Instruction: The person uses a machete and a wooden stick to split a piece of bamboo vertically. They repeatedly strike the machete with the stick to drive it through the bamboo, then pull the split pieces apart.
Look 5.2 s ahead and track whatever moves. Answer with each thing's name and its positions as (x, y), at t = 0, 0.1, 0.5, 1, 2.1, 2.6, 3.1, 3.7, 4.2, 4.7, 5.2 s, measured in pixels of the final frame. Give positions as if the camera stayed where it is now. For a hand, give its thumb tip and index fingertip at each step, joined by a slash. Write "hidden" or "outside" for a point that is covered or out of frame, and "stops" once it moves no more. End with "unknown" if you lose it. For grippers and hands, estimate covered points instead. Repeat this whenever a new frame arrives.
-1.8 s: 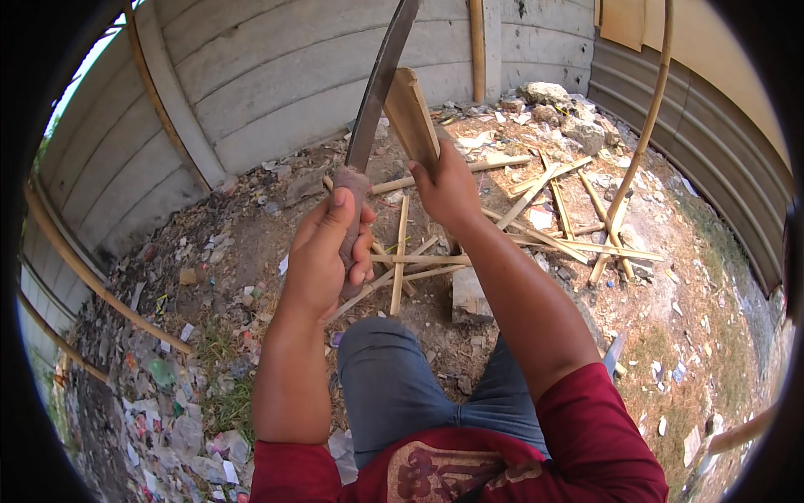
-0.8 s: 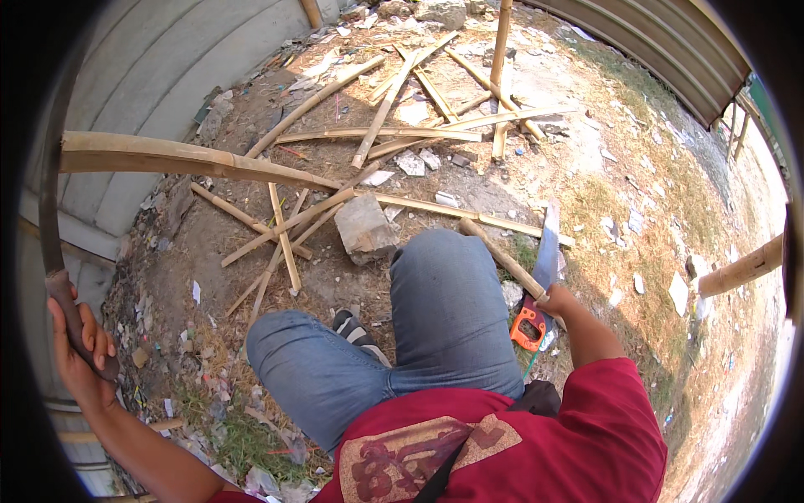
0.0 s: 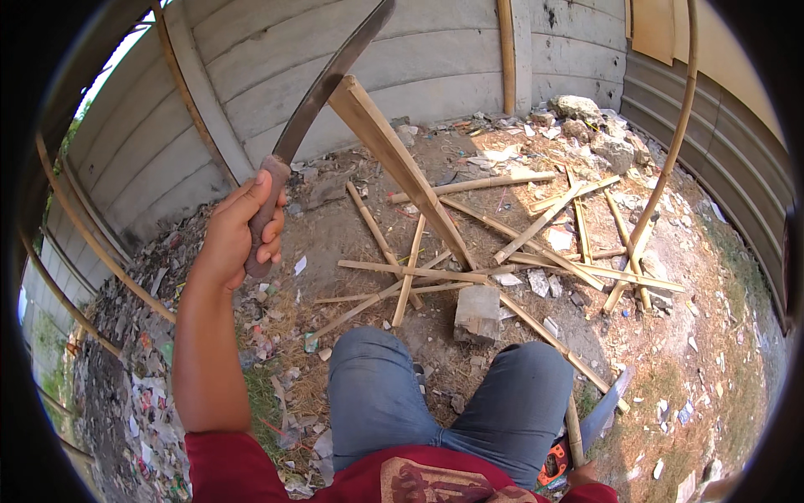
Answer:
machete with brown handle: (305, 116) (307, 115) (318, 97) (331, 91) (349, 88) (358, 93) (356, 89) (362, 93) (371, 101) (378, 108) (393, 114)
wide half-round bamboo piece: (404, 170) (403, 167) (405, 156) (406, 158) (406, 162) (407, 167) (408, 164) (414, 165) (418, 166) (422, 169) (430, 168)
round bamboo stick: (574, 431) (575, 432) (617, 382) (645, 145) (597, 100) (613, 84) (702, 38) (675, 45) (635, 66) (596, 112) (582, 138)
left hand: (262, 168)/(280, 201) (268, 167)/(285, 200) (281, 137)/(295, 171) (297, 123)/(301, 162) (326, 114)/(334, 154) (338, 119)/(346, 158) (333, 113)/(341, 152) (344, 114)/(348, 154) (352, 118)/(354, 158) (363, 123)/(364, 162) (379, 128)/(377, 169)
right hand: (574, 473)/(590, 465) (573, 476)/(588, 469) (598, 468)/(617, 458) (695, 310)/(717, 277) (660, 205)/(662, 140) (657, 173)/(655, 112) (703, 111)/(696, 57) (699, 119)/(695, 66) (690, 140)/(684, 88) (656, 190)/(648, 133) (631, 202)/(630, 155)

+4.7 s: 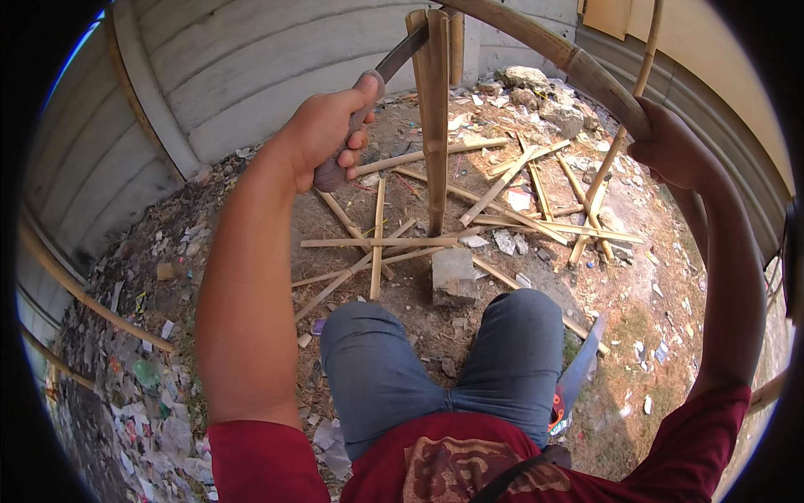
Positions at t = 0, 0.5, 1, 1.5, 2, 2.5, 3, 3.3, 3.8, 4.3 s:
machete with brown handle: (391, 63) (404, 70) (409, 74) (418, 81) (428, 86) (435, 98) (441, 98) (441, 103) (437, 122) (457, 133)
wide half-round bamboo piece: (435, 123) (441, 123) (444, 119) (446, 122) (450, 115) (454, 119) (460, 114) (464, 117) (460, 120) (465, 116)
round bamboo stick: (601, 82) (586, 102) (657, 85) (682, 94) (626, 73) (597, 117) (616, 293) (599, 374) (590, 379) (578, 376)
left hand: (376, 77)/(369, 118) (391, 83)/(382, 125) (399, 90)/(390, 130) (411, 98)/(400, 136) (418, 110)/(407, 147) (430, 121)/(417, 155) (427, 124)/(422, 157) (423, 138)/(419, 166) (425, 162)/(427, 188) (464, 169)/(474, 184)
right hand: (636, 147)/(625, 101) (613, 157)/(609, 118) (648, 111)/(647, 77) (663, 97)/(663, 69) (648, 116)/(642, 77) (631, 169)/(623, 132) (626, 387)/(636, 375) (590, 436)/(603, 425) (568, 439)/(587, 431) (603, 330)/(608, 325)

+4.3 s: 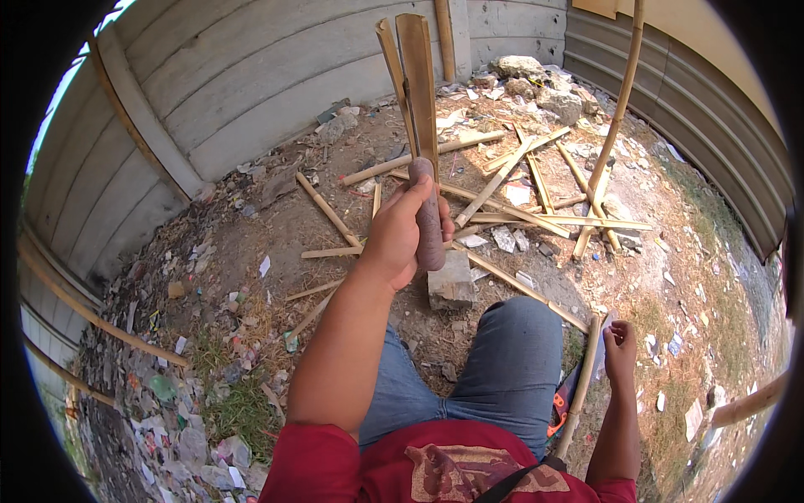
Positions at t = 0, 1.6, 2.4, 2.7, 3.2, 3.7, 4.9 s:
machete with brown handle: (415, 138) (545, 3) (483, 38) (482, 6) (443, 13) (450, 14) (437, 74)
wide half-round bamboo piece: (421, 119) (442, 161) (477, 42) (472, 17) (439, 15) (442, 12) (421, 79)
left hand: (423, 177)/(440, 190) (358, 201)/(363, 209) (293, 233)/(298, 245) (221, 397)/(218, 407) (241, 283)/(247, 296) (233, 392)/(239, 405) (198, 335)/(200, 346)
right hand: (607, 331)/(612, 324) outside/(538, 7) (524, 65)/(541, 76) (511, 25)/(534, 40) (475, 29)/(498, 38) (508, 31)/(529, 43) (461, 120)/(494, 125)

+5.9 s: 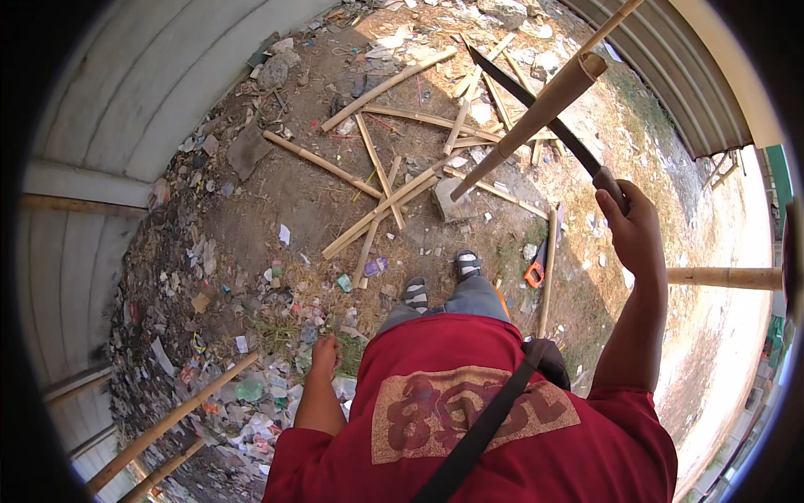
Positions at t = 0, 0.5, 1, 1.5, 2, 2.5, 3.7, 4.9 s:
machete with brown handle: (557, 126) (502, 134) (520, 154) (538, 138) (563, 133) (527, 133) (512, 138) (507, 150)
wide half-round bamboo piece: (529, 124) (491, 126) (514, 144) (528, 122) (549, 117) (519, 119) (509, 123) (513, 131)
left hand: (333, 334)/(336, 339) (331, 329)/(334, 334) (337, 345)/(340, 350) (333, 232)/(339, 233) (332, 356)/(336, 362) (336, 331)/(338, 336) (333, 339)/(334, 345) (331, 346)/(332, 351)
right hand: (596, 192)/(602, 193) (539, 188)/(555, 194) (556, 204)/(570, 213) (571, 203)/(581, 208) (602, 187)/(610, 201) (558, 177)/(567, 191) (538, 177)/(548, 191) (526, 196)/(538, 206)

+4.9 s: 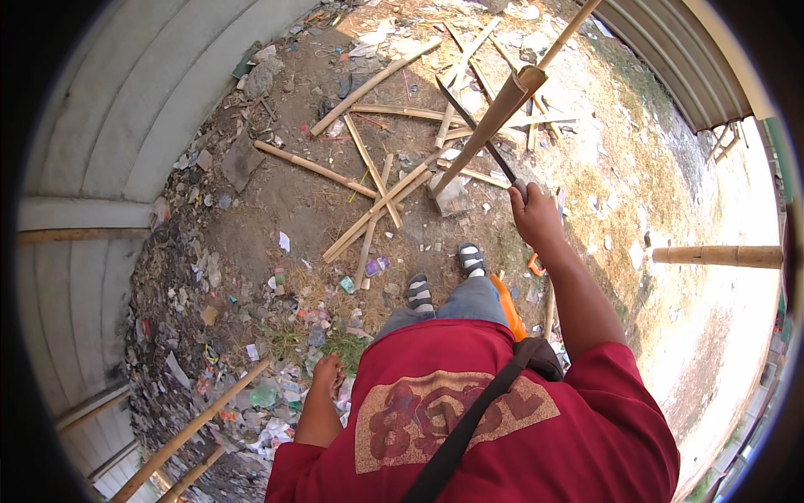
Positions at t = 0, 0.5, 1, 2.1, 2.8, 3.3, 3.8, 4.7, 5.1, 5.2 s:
machete with brown handle: (486, 143) (495, 140) (514, 117) (458, 199) (531, 118) (461, 139) (490, 113) (475, 134) (473, 127) (481, 107)
wide half-round bamboo piece: (490, 123) (496, 119) (508, 96) (439, 174) (515, 83) (460, 118) (476, 85) (480, 105) (469, 98) (477, 79)
left hand: (335, 353)/(336, 357) (335, 349)/(337, 353) (336, 352)/(339, 355) (318, 317)/(321, 319) (332, 357)/(336, 361) (327, 350)/(329, 354) (333, 363)/(336, 368) (329, 362)/(332, 365) stops
right hand: (510, 190)/(524, 199) (533, 193)/(547, 204) (562, 169)/(574, 184) (480, 217)/(498, 223) (587, 170)/(598, 184) (488, 182)/(504, 188) (521, 162)/(537, 177) (499, 191)/(513, 197) (499, 167)/(512, 177) (512, 156)/(525, 169)

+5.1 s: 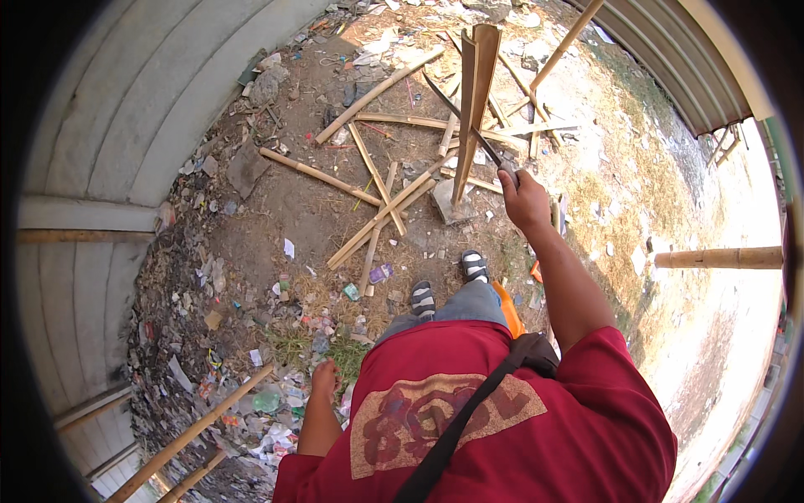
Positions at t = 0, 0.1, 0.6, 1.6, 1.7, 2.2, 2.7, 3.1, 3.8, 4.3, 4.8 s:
machete with brown handle: (477, 136) (485, 117) (455, 161) (457, 164) (461, 158) (471, 165) (495, 130) (477, 155) (458, 174) (482, 166) (465, 190)
wide half-round bamboo piece: (474, 107) (481, 89) (443, 132) (453, 134) (456, 128) (477, 140) (500, 103) (488, 119) (444, 137) (489, 110) (439, 139)
left hand: (331, 358)/(334, 361) (334, 362)/(337, 365) (328, 359)/(332, 362) (329, 361)/(332, 365) (332, 360)/(335, 364) (333, 369)/(337, 373) (338, 376)/(342, 380) (328, 369)/(331, 372) (327, 374)/(330, 377) (339, 388)/(341, 390) (314, 272)/(313, 267)
right hand: (503, 175)/(515, 185) (515, 164)/(528, 177) (477, 192)/(493, 197) (476, 207)/(491, 211) (482, 199)/(496, 205) (489, 206)/(502, 215) (528, 176)/(537, 197) (492, 186)/(502, 199) (472, 196)/(486, 203) (512, 193)/(526, 207) (484, 208)/(497, 218)

